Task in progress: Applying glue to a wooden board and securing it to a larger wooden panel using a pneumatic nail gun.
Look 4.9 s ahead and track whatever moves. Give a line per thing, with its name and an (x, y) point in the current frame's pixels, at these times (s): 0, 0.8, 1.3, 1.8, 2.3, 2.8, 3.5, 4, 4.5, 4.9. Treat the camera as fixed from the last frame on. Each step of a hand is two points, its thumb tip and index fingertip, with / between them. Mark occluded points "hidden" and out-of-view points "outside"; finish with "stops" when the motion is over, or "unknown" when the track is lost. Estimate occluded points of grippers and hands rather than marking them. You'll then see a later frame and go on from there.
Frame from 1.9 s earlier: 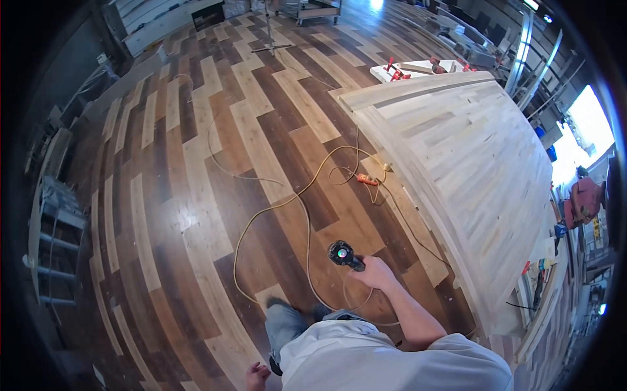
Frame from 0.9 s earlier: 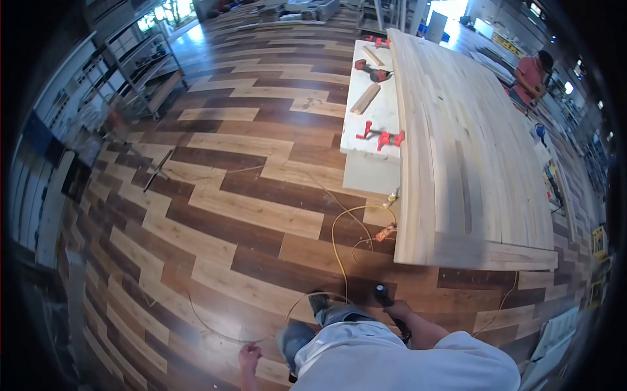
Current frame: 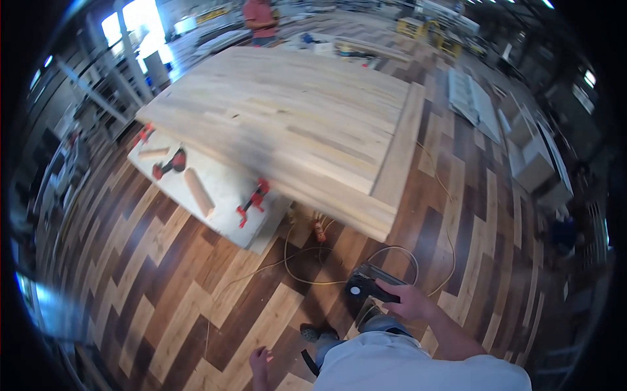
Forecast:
black pneumatic nail gun: (370, 287) (474, 205) (428, 125) (384, 113) (368, 122) (387, 104) stops
long pale wooden board: (364, 48) (364, 48) (364, 48) (364, 48) (364, 48) (364, 48) (361, 49) (373, 50) (363, 50) (332, 67)
left hand: (268, 351)/(269, 349) (467, 222)/(463, 222) (422, 133)/(418, 134) (374, 118)/(372, 121) (367, 125)/(362, 134) (386, 107)/(381, 110) (405, 69)/(401, 70) (390, 48)/(384, 54) (393, 50)/(388, 50) (369, 53)/(364, 57)
right hand: (385, 309)/(378, 283) (475, 233)/(478, 212) (463, 150)/(463, 137) (476, 207)/(476, 208) (473, 160)/(472, 160) (428, 84)/(427, 84) (396, 65)/(392, 59) (410, 56)/(402, 56) (417, 62)/(408, 56) (393, 59)/(383, 53)

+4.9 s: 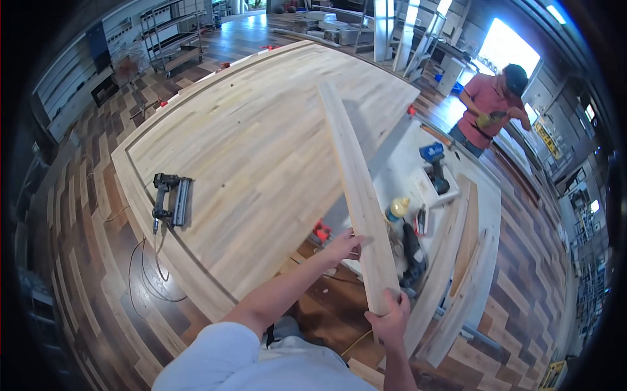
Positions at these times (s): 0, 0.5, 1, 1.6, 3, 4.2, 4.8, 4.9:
black pneumatic nail gun: (170, 199) (170, 199) (170, 199) (170, 199) (144, 138) (166, 55) (211, 43) (220, 38)
long pale wooden board: (358, 191) (335, 115) (314, 90) stops
left hand: (366, 242)/(362, 235) (183, 309)/(178, 301) (236, 381)/(233, 377) (209, 383)/(204, 377) (100, 256)/(103, 258) (134, 120)/(133, 120) (208, 63)/(210, 63) (210, 64)/(211, 65)
right hand: (371, 317)/(391, 294) (331, 172)/(345, 159) (255, 248)/(255, 235) (203, 291)/(200, 279) (143, 150)/(147, 149) (162, 63)/(164, 64) (208, 50)/(207, 52) (217, 45)/(216, 46)

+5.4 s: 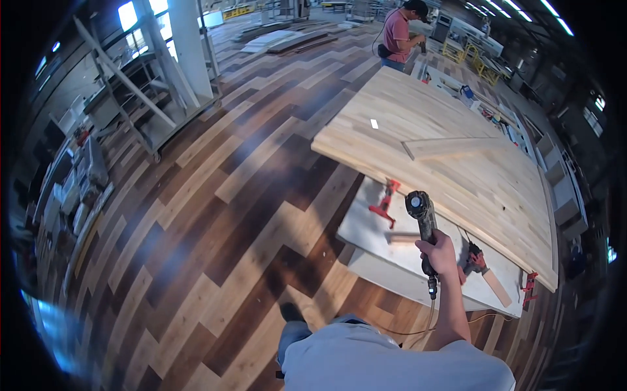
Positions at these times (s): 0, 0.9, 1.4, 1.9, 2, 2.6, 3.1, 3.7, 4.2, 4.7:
black pneumatic nail gun: (424, 225) (423, 164) (414, 147) (425, 165) (427, 161) (298, 61) (293, 54) (322, 68) (341, 72) (340, 77)
left hand: (241, 374)/(246, 376) (204, 191)/(204, 191) (260, 105)/(261, 108) (319, 97)/(322, 98) (330, 96)/(333, 98) (352, 90)/(358, 92) (308, 72)/(319, 71) (332, 75)/(343, 73) (348, 69)/(354, 72) (351, 75)/(351, 78)
right hand: (418, 244)/(426, 245) (415, 175)/(425, 177) (371, 135)/(379, 137) (417, 175)/(431, 175) (425, 173)/(435, 171) (294, 58)/(290, 61) (274, 61)/(277, 70) (301, 82)/(309, 88) (321, 93)/(330, 97) (324, 91)/(330, 97)

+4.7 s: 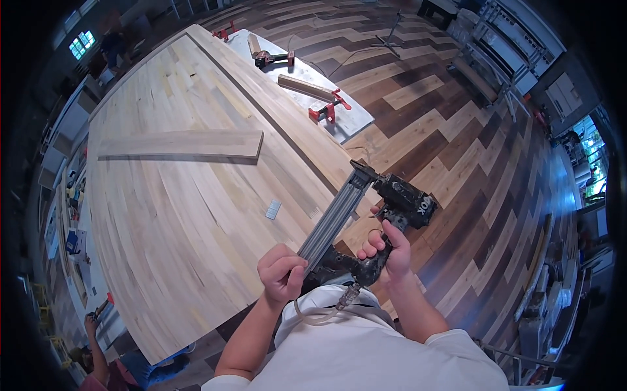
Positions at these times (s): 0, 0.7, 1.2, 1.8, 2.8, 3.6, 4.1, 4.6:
black pneumatic nail gun: (361, 223) (349, 224) (394, 185) (273, 82) (235, 103) stops
long pale wooden board: (179, 146) (179, 146) (179, 146) (179, 146) (161, 151) (209, 264) (214, 282) (205, 281)
small gray strip of nails: (272, 209) (272, 209) (272, 209) (272, 209) (272, 209) (272, 209) (257, 211) (173, 196)
left hand: (304, 264)/(303, 262) (296, 263)/(295, 233) (298, 247)/(290, 234) (287, 272)/(263, 251) (286, 269)/(266, 246) (199, 271)/(212, 265) (209, 280)/(213, 276) (212, 277)/(216, 275)
right hand: (386, 222)/(374, 210) (392, 220)/(378, 204) (407, 190)/(404, 190) (298, 86)/(279, 68) (225, 161)/(216, 137) (310, 250)/(292, 248) (284, 211)/(274, 208) (225, 180)/(226, 178)

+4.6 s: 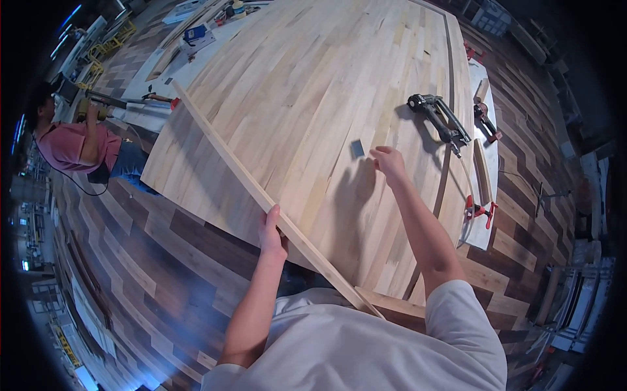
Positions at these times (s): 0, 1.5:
long pale wooden board: (265, 201) (239, 213)
left hand: (275, 207)/(275, 206) (277, 252)/(265, 238)
right hand: (367, 158)/(368, 156) (338, 233)/(337, 222)

